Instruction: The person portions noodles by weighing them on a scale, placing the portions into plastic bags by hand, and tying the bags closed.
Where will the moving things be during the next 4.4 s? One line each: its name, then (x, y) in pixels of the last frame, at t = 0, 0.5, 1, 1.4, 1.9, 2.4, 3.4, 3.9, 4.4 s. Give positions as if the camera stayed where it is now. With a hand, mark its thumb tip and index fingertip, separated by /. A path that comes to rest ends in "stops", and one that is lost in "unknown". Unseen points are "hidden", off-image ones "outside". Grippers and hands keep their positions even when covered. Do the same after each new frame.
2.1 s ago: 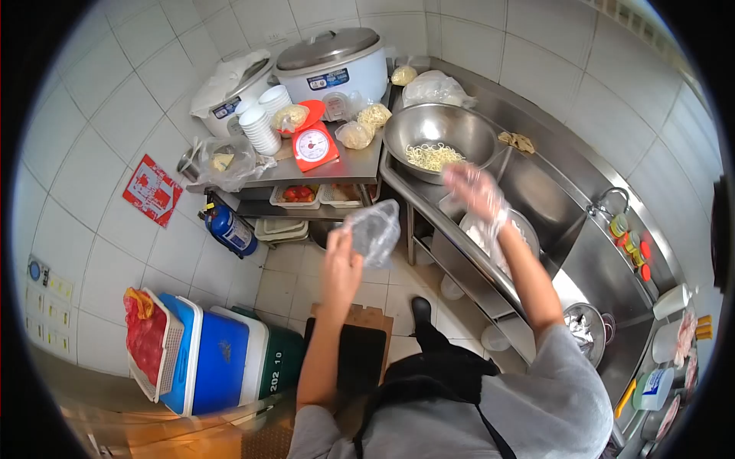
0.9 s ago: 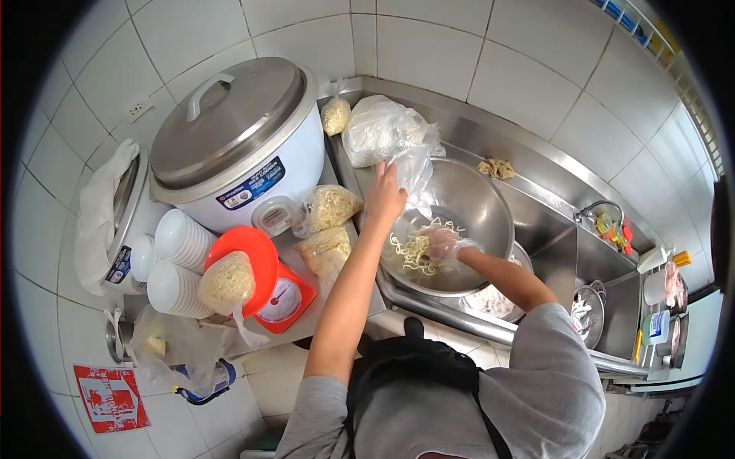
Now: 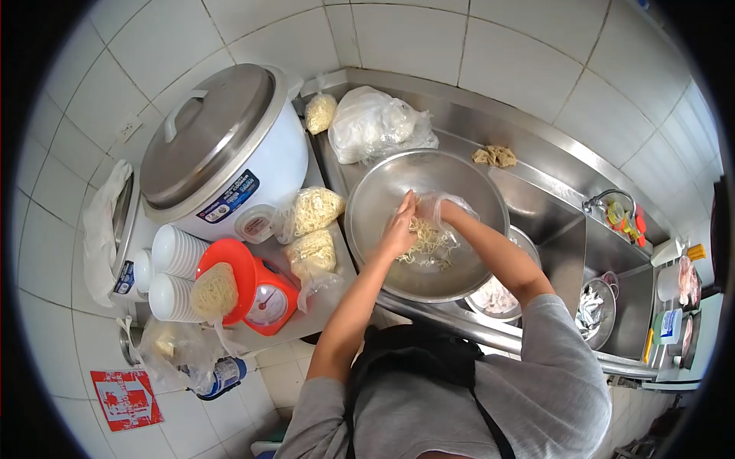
clear plastic noodle bag: (420, 210) (428, 204) (426, 193) (409, 198) (406, 205) (402, 207) (390, 211) stops
bunch of loose yellow noodles: (426, 239) (427, 232) (437, 216) (411, 208) (405, 212) (402, 213) hidden hidden hidden
left hand: (409, 230)/(413, 192) (412, 221)/(421, 183) (416, 191)/(407, 160) (397, 189)/(399, 186) (390, 196)/(401, 190) (381, 212)/(389, 179) (389, 204)/(386, 165) (380, 208)/(383, 175) (379, 215)/(380, 180)
right hand: (414, 219)/(417, 213) (424, 211)/(420, 203) (429, 199)/(422, 183) (434, 234)/(449, 224) (403, 261)/(398, 246) (436, 221)/(431, 216) (408, 220)/(410, 198) (420, 239)/(423, 230) (407, 199)/(408, 196)

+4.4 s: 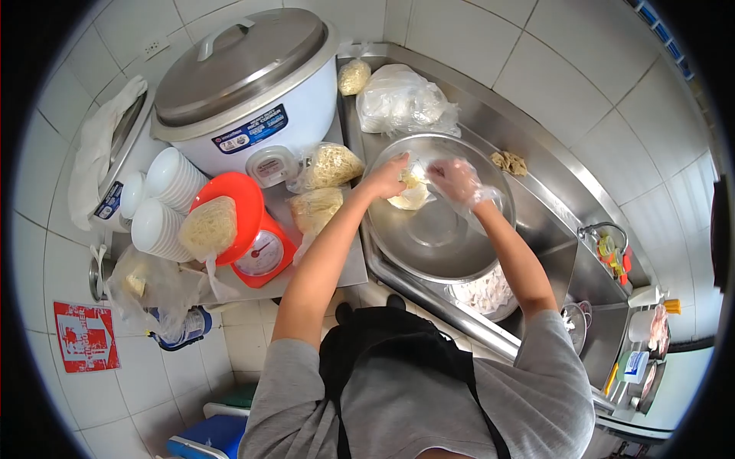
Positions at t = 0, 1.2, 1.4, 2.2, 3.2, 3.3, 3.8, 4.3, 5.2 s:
clear plastic noodle bag: (411, 187) (427, 175) (417, 186) (402, 195) stops
left hand: (400, 185)/(407, 152) (410, 174)/(412, 140) (399, 189)/(400, 158) (187, 239)/(184, 228) (180, 273)/(179, 261) (189, 277)/(183, 265) (208, 284)/(193, 270) (198, 256)/(196, 245) (188, 245)/(196, 251)
right hand: (433, 176)/(433, 174) (448, 144)/(447, 141) (442, 157)/(442, 154) (198, 240)/(200, 234) (266, 250)/(265, 230) (260, 249)/(258, 225) (258, 242)/(254, 219) (237, 247)/(237, 232) (217, 249)/(215, 242)

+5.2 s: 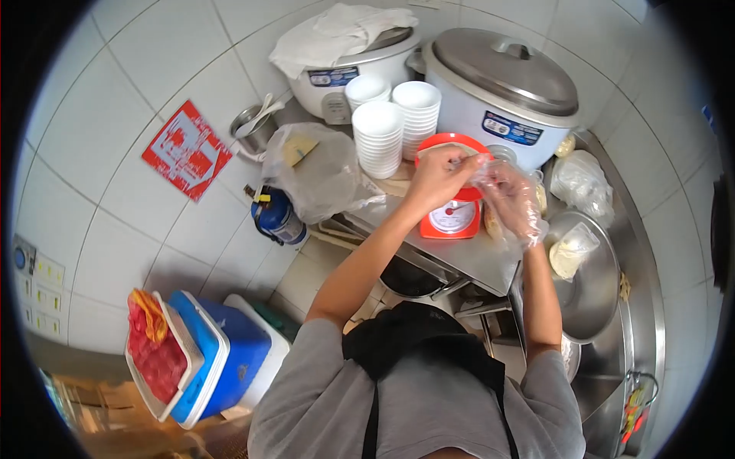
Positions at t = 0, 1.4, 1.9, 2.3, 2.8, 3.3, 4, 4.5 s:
clear plastic bag of yellow noodles: (462, 161) (456, 170) (461, 156) (457, 153) (460, 156) (467, 145) (455, 154) (480, 156)
handful of yellow noodles: hidden hidden hidden hidden hidden (488, 125) (510, 133) (522, 124)
left hand: (480, 162)/(471, 171) (453, 187)/(464, 140) (449, 172)/(458, 128) (448, 168)/(460, 124) (449, 169)/(462, 133) (451, 162)/(451, 126) (478, 150)/(502, 167) (515, 123)/(503, 114)
right hand: (483, 183)/(483, 178) (466, 180)/(469, 154) (475, 167)/(473, 149) (481, 157)/(483, 141) (478, 162)/(480, 149) (499, 131)/(496, 111) (519, 139)/(514, 117) (523, 131)/(519, 121)

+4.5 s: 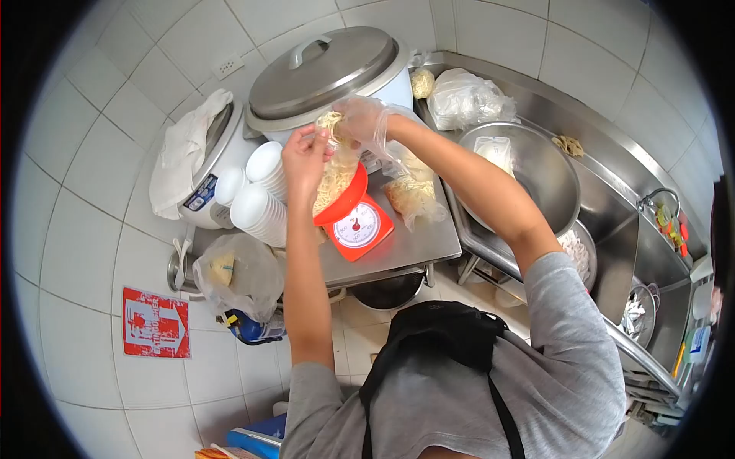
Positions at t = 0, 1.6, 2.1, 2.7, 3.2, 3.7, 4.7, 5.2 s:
clear plastic bag of yellow noodles: (334, 172) (497, 186) (497, 180) (485, 185) (462, 154) (299, 157) (343, 182) (360, 181)
handful of yellow noodles: (332, 124) (595, 79) (521, 213) stops
left hand: (328, 128)/(318, 127) (470, 177)/(476, 175) (487, 165)/(493, 144) (472, 177)/(469, 155) (428, 140)/(433, 111) (276, 127)/(285, 99) (356, 206)/(358, 184) (352, 194)/(353, 176)
right hand: (338, 128)/(333, 121) outside (510, 192)/(514, 176) (486, 127)/(483, 123) (470, 107)/(474, 112) (336, 108)/(340, 114) (453, 164)/(458, 162) (475, 189)/(487, 188)

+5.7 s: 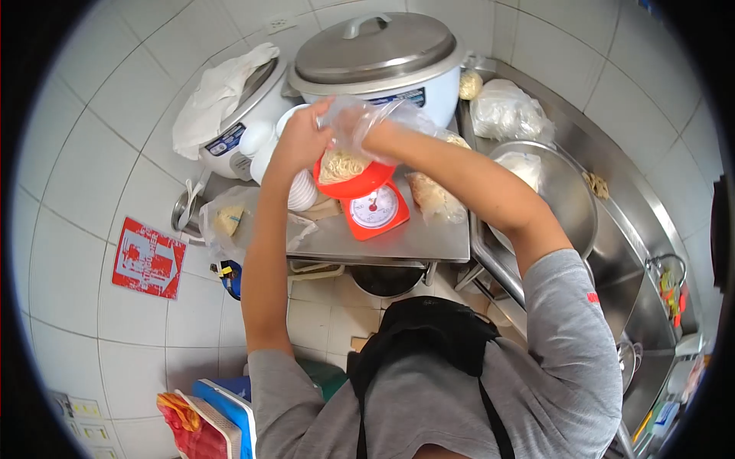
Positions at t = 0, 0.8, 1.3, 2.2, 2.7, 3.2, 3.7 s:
clear plastic bag of yellow noodles: (343, 153) (354, 153) (362, 154) (367, 160) (338, 139) (361, 155) (393, 152)

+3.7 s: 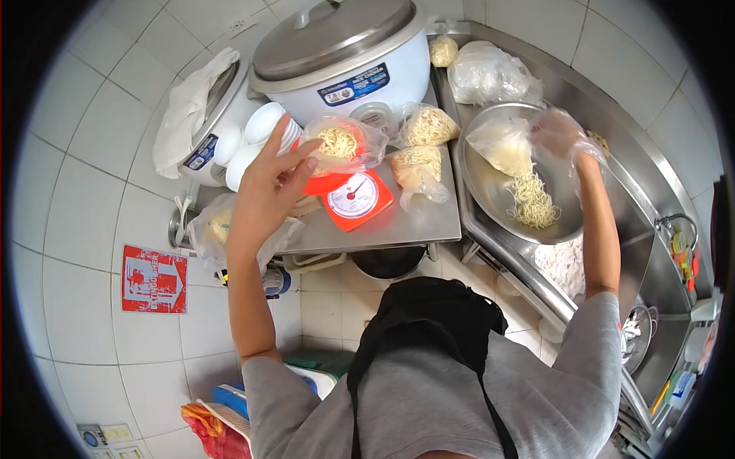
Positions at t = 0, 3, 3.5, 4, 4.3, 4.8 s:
clear plastic bag of yellow noodles: (341, 145) hidden hidden (299, 137) (302, 136) (313, 141)

